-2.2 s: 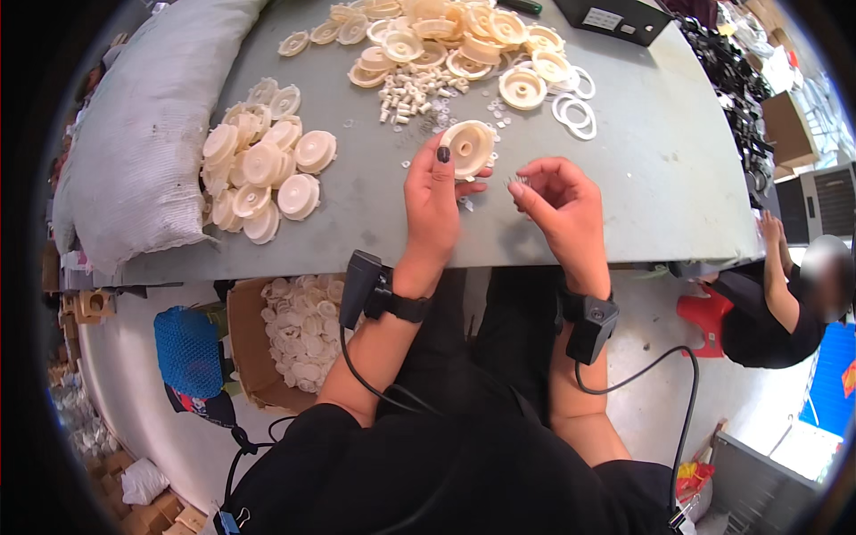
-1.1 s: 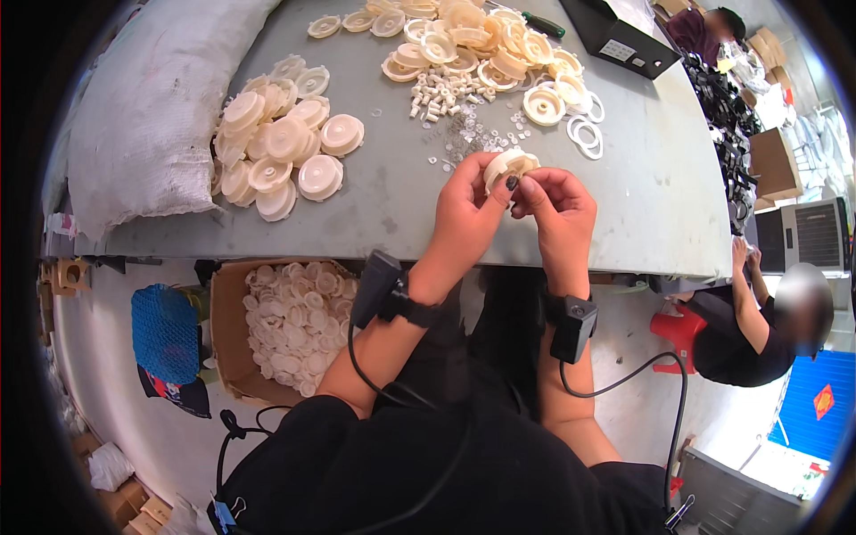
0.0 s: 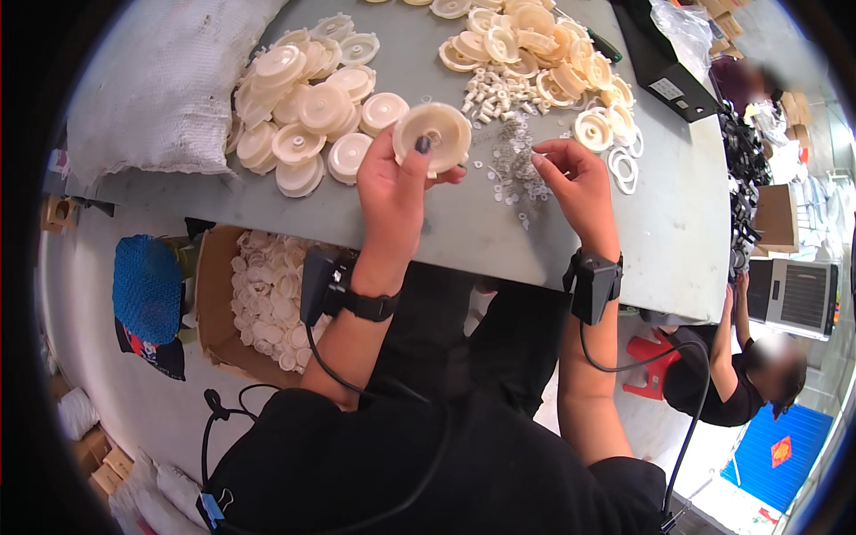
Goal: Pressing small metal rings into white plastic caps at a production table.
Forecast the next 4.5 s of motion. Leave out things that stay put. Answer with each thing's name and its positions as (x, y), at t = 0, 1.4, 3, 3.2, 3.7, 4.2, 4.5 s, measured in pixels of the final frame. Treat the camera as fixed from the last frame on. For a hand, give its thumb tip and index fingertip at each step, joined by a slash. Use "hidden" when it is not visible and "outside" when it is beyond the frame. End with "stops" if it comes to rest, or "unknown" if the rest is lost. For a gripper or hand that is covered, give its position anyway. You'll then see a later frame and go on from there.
white plastic cap: (432, 138) (382, 132) (422, 157) (422, 157) (423, 154) (429, 157) (437, 169)
left hand: (422, 139)/(433, 122) (373, 141)/(385, 120) (420, 163)/(419, 138) (421, 166)/(418, 137) (424, 169)/(420, 133) (436, 177)/(433, 145) (434, 180)/(436, 159)
right hand: (538, 163)/(539, 153) (466, 192)/(471, 176) (443, 174)/(443, 166) (435, 186)/(436, 173) (440, 177)/(441, 168) (440, 172)/(441, 161) (445, 178)/(461, 161)

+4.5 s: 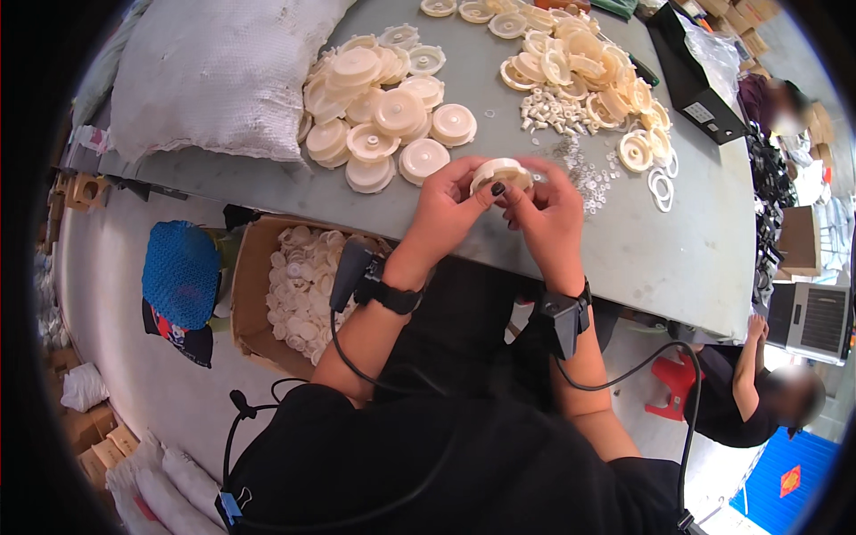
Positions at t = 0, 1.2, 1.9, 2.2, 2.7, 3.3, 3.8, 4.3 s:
white plastic cap: (502, 178) (503, 211) (542, 285) (534, 286) (531, 268) hidden hidden hidden
white plastic cap: (556, 67) (556, 67) (556, 67) (556, 67) (556, 67) (556, 67) (553, 64) (556, 110)
left hand: (501, 187)/(501, 168) (504, 205)/(513, 175) (533, 276)/(552, 218) (520, 274)/(535, 218) (516, 276)/(535, 221) (397, 138)/(382, 90) (548, 89)/(552, 59) (537, 86)/(538, 100)
right hand: (510, 186)/(522, 172) (612, 171)/(613, 170) (571, 273)/(572, 258) (559, 288)/(567, 277) (576, 255)/(577, 246) (595, 215)/(595, 213) (592, 218)/(592, 217) (592, 212)/(596, 201)

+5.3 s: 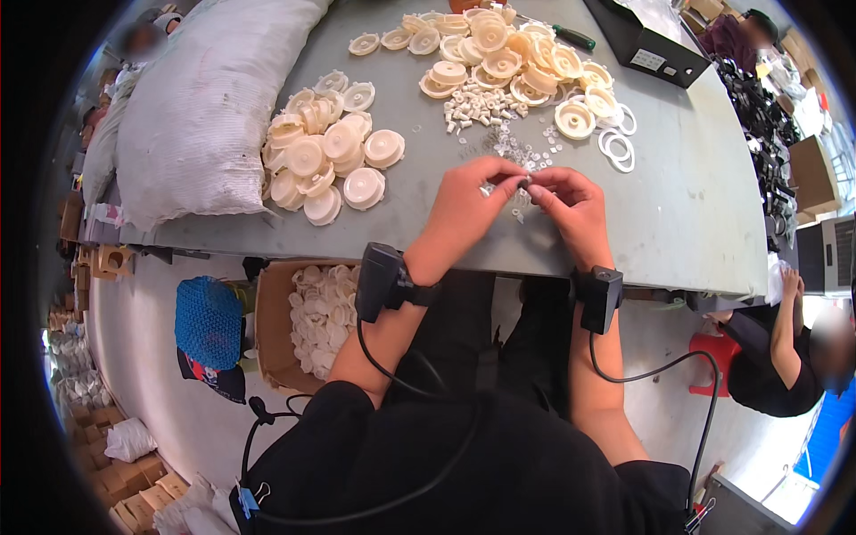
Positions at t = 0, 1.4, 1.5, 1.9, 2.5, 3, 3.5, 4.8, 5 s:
white plastic cap: hidden (468, 209) (468, 209) (468, 209) (468, 209) (468, 209) hidden (513, 207) (518, 212)
small white plastic pin: hidden (402, 121) (402, 121) (402, 121) (431, 124) (460, 127) (499, 200) (522, 220) (517, 220)
left hand: (518, 185)/(521, 172) (452, 163)/(451, 152) (452, 162)/(451, 152) (429, 158)/(428, 146) (439, 173)/(442, 162) (433, 150)/(440, 141) (477, 197)/(486, 182) (471, 185)/(525, 186) (507, 212)/(524, 186)
right hand: (535, 188)/(535, 177) (483, 136)/(482, 131) (481, 138)/(480, 131) (427, 91)/(420, 73) (405, 61)/(405, 63) (456, 130)/(454, 122) (503, 219)/(505, 199) (539, 234)/(530, 220) (535, 236)/(527, 222)

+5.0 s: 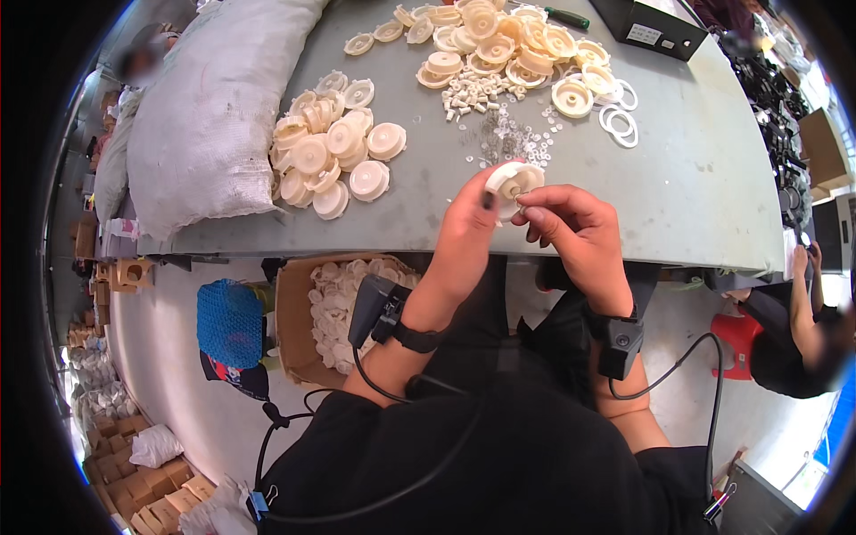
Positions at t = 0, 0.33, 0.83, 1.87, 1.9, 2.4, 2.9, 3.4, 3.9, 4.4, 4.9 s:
white plastic cap: (515, 190) (520, 199) (530, 217) (476, 190) (476, 190) (457, 197) (485, 237) (488, 249) (469, 249) (413, 177) hidden
left hand: (503, 190)/(521, 165) (540, 216)/(526, 175) (532, 227)/(529, 211) (475, 188)/(485, 168) (475, 188)/(485, 167) (455, 198)/(454, 164) (467, 239)/(486, 183) (467, 250)/(483, 194) (455, 234)/(461, 197) (407, 191)/(396, 143) (366, 132)/(341, 102)
right hand: (535, 213)/(526, 200) (534, 212)/(537, 203) (537, 221)/(540, 200) (560, 144)/(564, 145) (560, 145)/(565, 144) (550, 149)/(550, 146) (511, 229)/(503, 215) (516, 243)/(511, 229) (500, 246)/(509, 235) (560, 199)/(560, 191) (566, 189)/(565, 185)

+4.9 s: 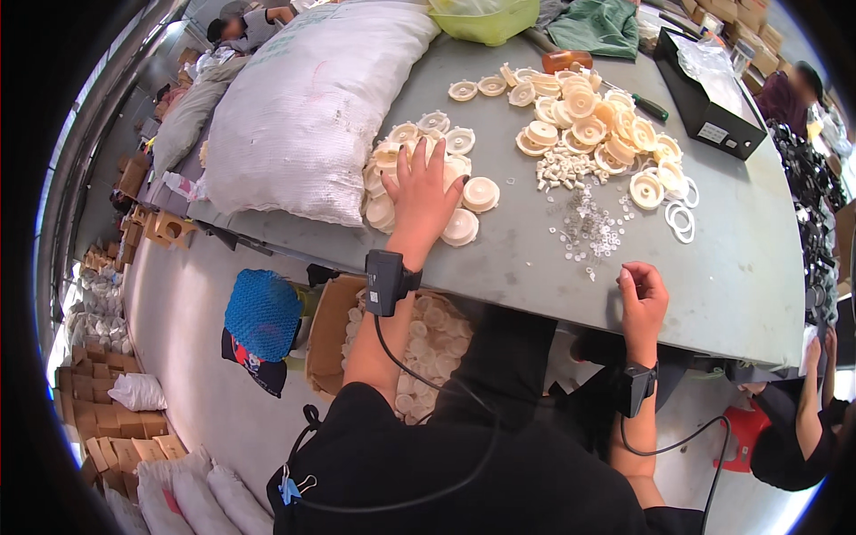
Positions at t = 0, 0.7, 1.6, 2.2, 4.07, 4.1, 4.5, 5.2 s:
white plastic cap: (542, 132) (537, 118) (552, 208) (575, 212) (556, 197) (555, 197) (552, 198) (550, 193)
left hand: (459, 181)/(441, 145) (543, 132)/(530, 98) (553, 196)/(561, 190) (587, 225)/(582, 192) (563, 203)/(558, 176) (564, 203)/(558, 175) (571, 204)/(561, 179) (564, 202)/(547, 173)
right hand: (624, 273)/(624, 268) (618, 279)/(620, 273) (624, 216)/(626, 205) (588, 232)/(590, 221) (569, 205)/(564, 198) (569, 206)/(564, 198) (565, 208)/(566, 203) (563, 203)/(559, 197)

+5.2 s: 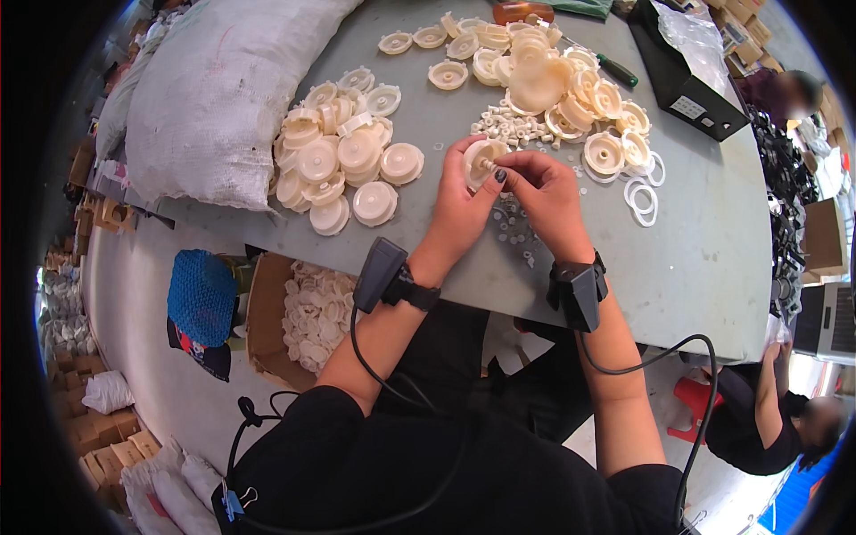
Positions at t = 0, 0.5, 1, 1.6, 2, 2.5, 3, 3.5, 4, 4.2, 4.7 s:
left hand: (503, 174)/(485, 139) (503, 175)/(498, 138) (499, 169)/(492, 136) (500, 172)/(490, 148) (502, 175)/(493, 148) (477, 171)/(469, 146) (475, 176)/(471, 155) (499, 181)/(495, 157) (486, 162)/(485, 149) (487, 165)/(491, 150) (482, 158)/(481, 136)
right hand: (502, 175)/(498, 167) (509, 175)/(505, 164) (504, 171)/(499, 164) (502, 169)/(501, 166) (508, 170)/(506, 163) (486, 168)/(484, 161) (491, 171)/(499, 168) (508, 182)/(515, 161) (576, 152)/(577, 140) (557, 156)/(565, 149) (555, 162)/(556, 155)

